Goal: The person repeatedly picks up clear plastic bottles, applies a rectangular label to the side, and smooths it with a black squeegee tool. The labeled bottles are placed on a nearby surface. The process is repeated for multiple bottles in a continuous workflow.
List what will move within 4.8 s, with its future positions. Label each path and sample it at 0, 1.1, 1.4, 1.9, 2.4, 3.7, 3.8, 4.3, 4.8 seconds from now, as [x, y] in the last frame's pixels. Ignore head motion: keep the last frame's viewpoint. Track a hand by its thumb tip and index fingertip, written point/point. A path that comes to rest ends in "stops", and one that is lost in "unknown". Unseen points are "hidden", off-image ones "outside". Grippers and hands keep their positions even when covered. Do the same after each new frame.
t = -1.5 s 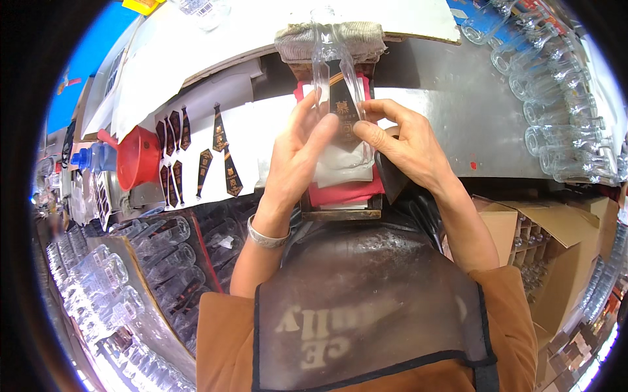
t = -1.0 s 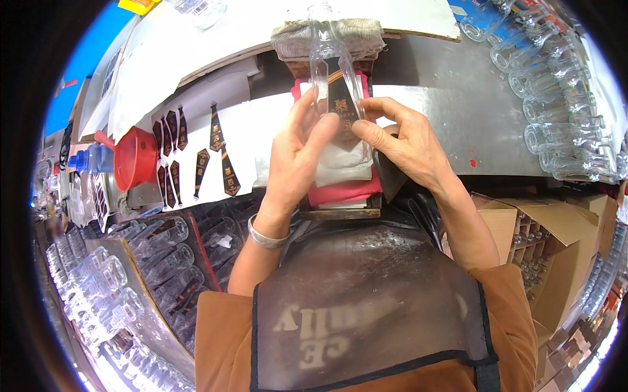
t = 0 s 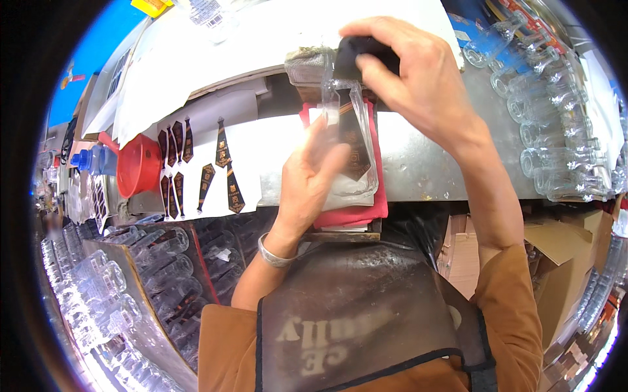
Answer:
black squeegee: [361, 57] hidden hidden [360, 86] [352, 62] [360, 166] [380, 225] [398, 185] [429, 183]
left hand: [344, 149]/[329, 114] [354, 198]/[305, 124] [351, 197]/[301, 126] [344, 198]/[305, 127] [344, 199]/[308, 127] [354, 192]/[316, 121] [354, 192]/[307, 121] [341, 187]/[312, 130] [193, 104]/[183, 96]
right hand: [363, 65]/[346, 40] [363, 212]/[354, 206] [348, 210]/[335, 202] [364, 104]/[356, 90] [358, 51]/[356, 30] [383, 180]/[368, 166] [387, 213]/[373, 201] [380, 174]/[380, 152] [417, 129]/[416, 115]

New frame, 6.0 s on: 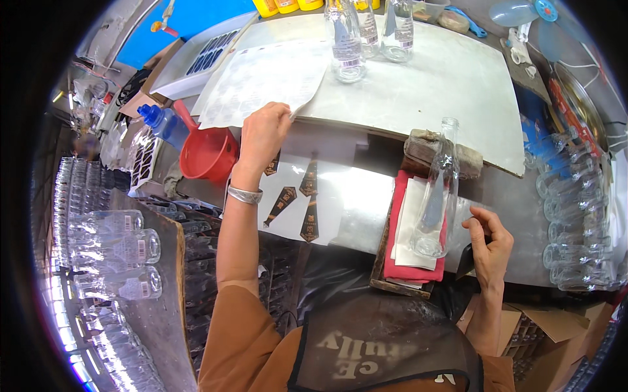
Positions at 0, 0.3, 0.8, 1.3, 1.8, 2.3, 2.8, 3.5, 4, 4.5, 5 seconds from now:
black squeegee: [467, 259] [467, 260] [469, 257] [471, 251] [474, 249] [475, 252] [478, 256] [569, 237] [603, 225] [550, 258] [511, 276]
white cover paper sheet: [265, 80] [265, 80] [271, 72] [250, 66] [246, 74] [223, 79] [168, 59] hidden hidden hidden hidden
left hand: [285, 113]/[287, 112] [282, 109]/[281, 110] [247, 76]/[251, 76] [201, 82]/[206, 79] [268, 72]/[255, 66] [219, 65]/[223, 69] [157, 53]/[152, 53] [234, 79]/[215, 66] [190, 132]/[193, 136] [289, 55]/[290, 68] [296, 121]/[294, 111]
right hand: [471, 221]/[473, 210] [469, 225]/[472, 214] [471, 223]/[474, 213] [479, 216]/[479, 208] [482, 213]/[482, 206] [483, 217]/[484, 209] [477, 214]/[477, 202] unknown

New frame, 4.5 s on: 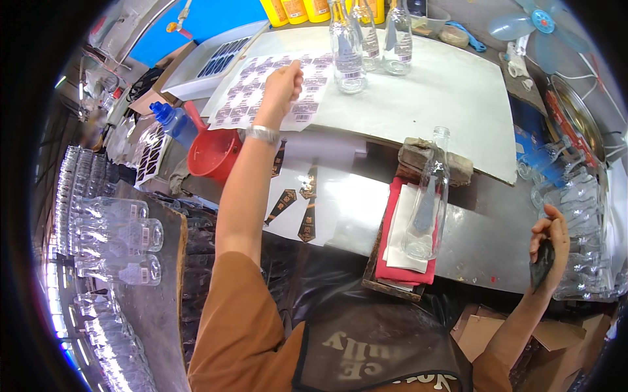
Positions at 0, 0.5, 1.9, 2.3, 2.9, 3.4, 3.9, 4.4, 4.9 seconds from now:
clear glass bottle: [429, 199] [429, 199] [428, 207] [429, 204] [429, 205] [433, 211] [432, 210] [430, 209] [426, 213]
black squeegee: [542, 265] [502, 282] [449, 258] [442, 259] [440, 261] [467, 234] [454, 188] [472, 209] [419, 209]
rectangular barcode label: [304, 112] [304, 114] [428, 217] [427, 213] [426, 214] [430, 219] [428, 218] [428, 219] [428, 235]
left hand: [297, 65]/[298, 77] [301, 128]/[299, 118] [418, 226]/[430, 188] [418, 220]/[428, 190] [417, 225]/[428, 194] [417, 225]/[428, 194] [419, 228]/[419, 183] [410, 259]/[421, 207] [418, 257]/[399, 192]
right hand: [558, 219]/[547, 204] [509, 241]/[500, 229] [450, 214]/[445, 203] [433, 221]/[439, 199] [430, 226]/[438, 202] [469, 207]/[458, 203] [462, 191]/[462, 171] [480, 205]/[481, 187] [431, 194]/[424, 176]

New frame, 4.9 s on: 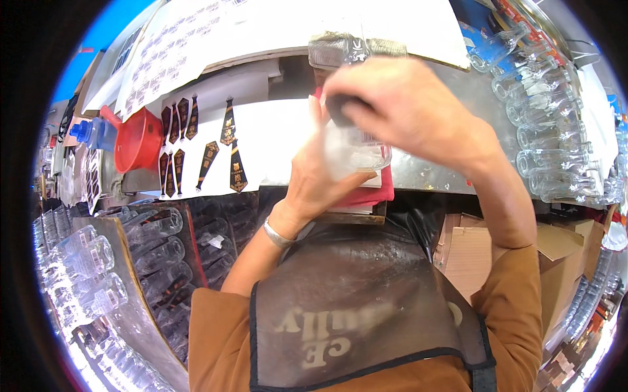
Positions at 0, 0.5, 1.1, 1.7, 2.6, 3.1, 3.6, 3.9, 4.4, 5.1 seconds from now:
clear glass bottle: [359, 113] [365, 103] [343, 110] outside outside stops
black squeegee: [343, 108] [403, 54] [412, 66] [455, 134] [510, 65] [439, 105] [391, 205] [392, 205] [390, 202] [427, 204]
rectangular barcode label: [371, 139] [371, 121] [356, 123] hidden hidden hidden hidden hidden hidden hidden
clear glass bottle: hidden hidden hidden hidden hidden [343, 84] [351, 114] [351, 112] [357, 104] [368, 106]
left hand: [369, 171]/[318, 97] [369, 174]/[307, 91] [329, 51]/[315, 14] unknown
right hand: [355, 85]/[338, 66] [372, 97]/[368, 80] [401, 92]/[403, 78] [469, 128]/[458, 111] [517, 29]/[526, 35] [439, 38]/[438, 17] [368, 150]/[370, 116] [372, 152]/[378, 117] [380, 160]/[387, 121] [425, 153]/[421, 137]

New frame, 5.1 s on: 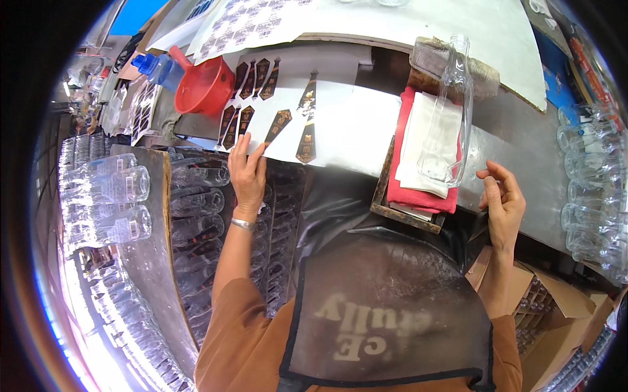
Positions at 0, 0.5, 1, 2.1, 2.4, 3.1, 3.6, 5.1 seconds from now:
black squeegee: [478, 227] [481, 214] [484, 195] [464, 207] [463, 208] [459, 209] [461, 209] [474, 146]
clear glass bottle: [448, 120] [448, 120] [442, 107] [429, 120] [428, 118] [427, 115] [427, 115] [431, 126]
black tie-shaped label: [278, 125] [333, 131] [459, 158] [452, 140] [454, 133] [451, 122] [451, 122] [448, 137]
left hand: [264, 157]/[260, 143] [297, 105]/[353, 99] [432, 130]/[417, 73] [443, 129]/[457, 90] [445, 128]/[454, 83] [434, 141]/[426, 92] [435, 143]/[425, 93] [436, 76]/[440, 89]
right hand: [489, 179]/[489, 163] [408, 136]/[416, 109] [471, 134]/[471, 131] [450, 156]/[464, 119] [452, 154]/[462, 121] [450, 152]/[456, 128] [457, 147]/[458, 129] [461, 81]/[455, 108]

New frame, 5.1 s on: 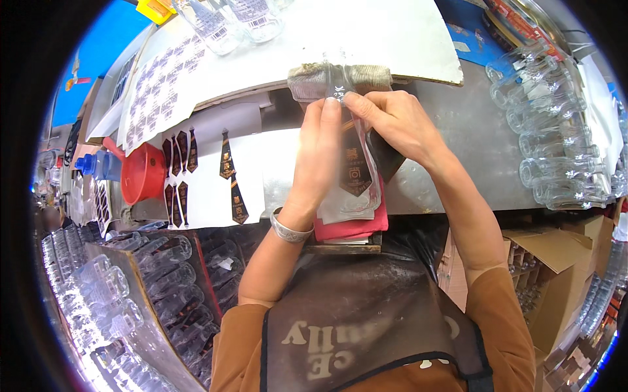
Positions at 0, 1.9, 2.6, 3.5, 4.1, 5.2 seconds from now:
black squeegee: [387, 157] [370, 76] [368, 88] [374, 115] [335, 193] [381, 154]
clear glass bottle: [349, 142] [350, 141] [350, 143] [349, 147] [344, 125] [347, 147]
black tie-shaped label: [352, 162] [354, 153] [352, 155] [352, 163] [350, 127] [350, 159]
left hand: [325, 100]/[339, 107] [352, 159]/[326, 118] [355, 216]/[317, 137] [345, 210]/[334, 148] [356, 213]/[310, 142] [324, 95]/[349, 105]
right hand: [348, 97]/[359, 122] [374, 83]/[366, 61] [370, 108]/[360, 90] [383, 101]/[371, 74] [355, 187]/[333, 172] [346, 101]/[355, 115]

